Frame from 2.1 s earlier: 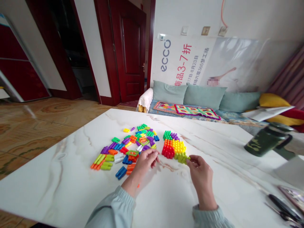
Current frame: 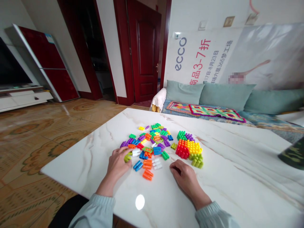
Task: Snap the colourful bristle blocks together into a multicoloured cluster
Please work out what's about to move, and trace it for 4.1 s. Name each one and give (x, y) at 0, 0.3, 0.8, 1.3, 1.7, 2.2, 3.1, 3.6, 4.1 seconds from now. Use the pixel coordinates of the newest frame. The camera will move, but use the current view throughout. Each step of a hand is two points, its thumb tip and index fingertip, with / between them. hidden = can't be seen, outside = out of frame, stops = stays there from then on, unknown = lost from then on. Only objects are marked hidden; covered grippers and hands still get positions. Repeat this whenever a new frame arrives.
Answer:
lime green bristle block: (128, 156) (133, 155) (138, 145) (158, 137) (172, 158) (183, 155) (173, 161) (178, 160) (176, 160)
lime green bristle block: (135, 156) (135, 156) (135, 156) (135, 156) (135, 156) (135, 156) (159, 155) (172, 155) (175, 159)
left hand: (128, 160)/(133, 150) (136, 159)/(135, 151) (139, 148)/(138, 144) (159, 142)/(159, 140) (168, 161)/(171, 157) (166, 155)/(168, 152) (135, 158)/(138, 153) (159, 147)/(166, 144) (173, 166)/(174, 153)
right hand: (174, 169)/(171, 170) (174, 169)/(171, 170) (175, 169)/(171, 170) (174, 168)/(171, 168) (173, 163)/(173, 156) (181, 157)/(181, 157) (173, 163)/(174, 164) (176, 160)/(181, 163) (173, 164)/(178, 161)

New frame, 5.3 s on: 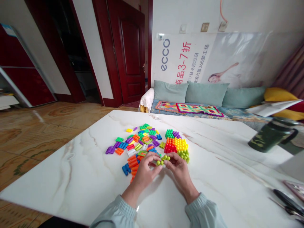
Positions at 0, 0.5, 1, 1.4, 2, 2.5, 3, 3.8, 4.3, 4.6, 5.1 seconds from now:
lime green bristle block: (166, 158) (165, 158) (162, 163) (172, 160) (172, 161) (173, 162) (173, 160) (175, 158) stops
lime green bristle block: (160, 162) (159, 161) (156, 163) (157, 160) (164, 170) (168, 176) (170, 172) (168, 170) (169, 167) (169, 167) (170, 170)
left hand: (163, 166)/(162, 164) (158, 157)/(157, 157) (155, 157)/(159, 157) (156, 162)/(159, 156) (164, 171)/(169, 164) (168, 175)/(169, 170) (171, 172)/(171, 167) (169, 169)/(169, 165) (168, 167)/(170, 163) (169, 167)/(170, 163) (170, 169)/(172, 164)
right hand: (164, 161)/(165, 159) (165, 159)/(163, 155) (162, 163)/(161, 160) (173, 160)/(172, 159) (167, 164)/(171, 176) (175, 165)/(173, 174) (175, 163)/(173, 170) (173, 164)/(170, 169) (174, 163)/(170, 167) (174, 163)/(170, 167) (180, 160)/(178, 156)

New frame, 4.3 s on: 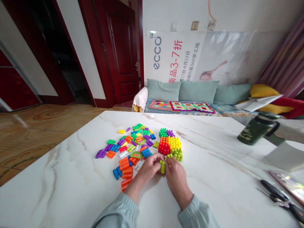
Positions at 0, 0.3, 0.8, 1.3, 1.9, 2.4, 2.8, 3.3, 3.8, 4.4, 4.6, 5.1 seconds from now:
lime green bristle block: (162, 167) (162, 167) (163, 169) (163, 168) (163, 166) (162, 158) (163, 158) (164, 160) (163, 161) (165, 156) stops
left hand: (162, 167)/(163, 162) (162, 167)/(163, 162) (163, 169)/(165, 163) (164, 167)/(164, 163) (164, 163)/(163, 161) (163, 158)/(161, 154) (165, 160)/(163, 156) (164, 163)/(165, 158) (160, 164)/(164, 160) (160, 159)/(163, 154) (160, 160)/(163, 154) (157, 156)/(159, 153)
right hand: (167, 162)/(164, 167) (167, 162)/(163, 167) (173, 159)/(172, 155) (173, 162)/(172, 153) (173, 162)/(172, 154) (164, 160)/(164, 159) (166, 161)/(164, 158) (168, 164)/(166, 161) (166, 166)/(165, 162) (153, 176)/(151, 178) (153, 176)/(151, 178) (154, 171)/(153, 173)

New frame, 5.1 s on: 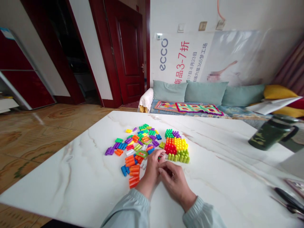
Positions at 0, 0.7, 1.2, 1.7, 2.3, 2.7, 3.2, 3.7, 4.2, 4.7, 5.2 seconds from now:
white bristle block: hidden (146, 166) (146, 166) (155, 171) (170, 167) (168, 162) stops
white bristle block: (130, 153) (129, 154) (128, 156) (129, 156) (128, 156) (128, 156) (128, 155) (127, 152) (117, 145) (158, 162) (162, 170)
left hand: (163, 156)/(166, 153) (132, 153)/(136, 150) (129, 157)/(133, 156) (129, 158)/(132, 155) (127, 154)/(130, 152) (126, 154)/(129, 151) (123, 155)/(127, 151) (125, 161)/(133, 158) (122, 149)/(121, 143) (160, 162)/(158, 157) (160, 165)/(160, 171)
right hand: (160, 170)/(159, 172) (154, 172)/(149, 170) (150, 173)/(144, 169) (158, 168)/(158, 165) (176, 164)/(175, 162) (173, 160)/(172, 159) (160, 173)/(160, 175) (161, 170)/(161, 173) (161, 170)/(161, 174) (163, 168)/(163, 165) (165, 173)/(162, 160)

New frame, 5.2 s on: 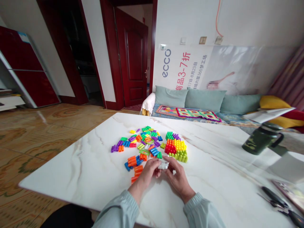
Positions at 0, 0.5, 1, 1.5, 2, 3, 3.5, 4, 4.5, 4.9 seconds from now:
white bristle block: (163, 165) (165, 164) (184, 162) (179, 162) stops
orange bristle block: (132, 161) (132, 161) (132, 161) (132, 161) (132, 161) (132, 162) (136, 151) (133, 154) stops
left hand: (162, 161)/(161, 167) (163, 160)/(164, 170) (162, 159)/(167, 165) (163, 159)/(167, 165) (163, 159)/(167, 165) (133, 165)/(137, 155) (139, 150)/(141, 146) (132, 147)/(134, 148) (133, 148)/(135, 149) (137, 146)/(141, 145)
right hand: (166, 168)/(163, 158) (165, 168)/(166, 161) (184, 161)/(187, 159) (179, 162)/(181, 159) (178, 161)/(180, 158) (166, 168)/(164, 171) stops

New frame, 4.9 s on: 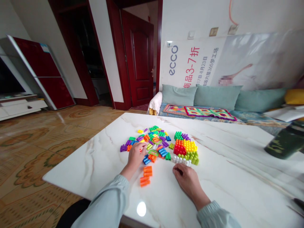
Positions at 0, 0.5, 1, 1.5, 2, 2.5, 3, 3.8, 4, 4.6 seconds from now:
white bristle block: hidden (157, 147) (172, 162) (177, 160) stops
left hand: (145, 146)/(149, 145) (153, 149)/(159, 145) (172, 163)/(171, 159) (173, 168)/(175, 164) (175, 170)/(178, 167) (173, 171)/(179, 166) (174, 171)/(179, 167) (168, 169)/(178, 167) (166, 167)/(174, 164) (143, 142)/(143, 134)
right hand: (176, 170)/(174, 172) (177, 170)/(174, 173) (173, 169)/(174, 170) (181, 165)/(180, 163) (179, 164)/(178, 162) (180, 166)/(182, 171) (181, 169)/(179, 170) (175, 174)/(175, 180) stops

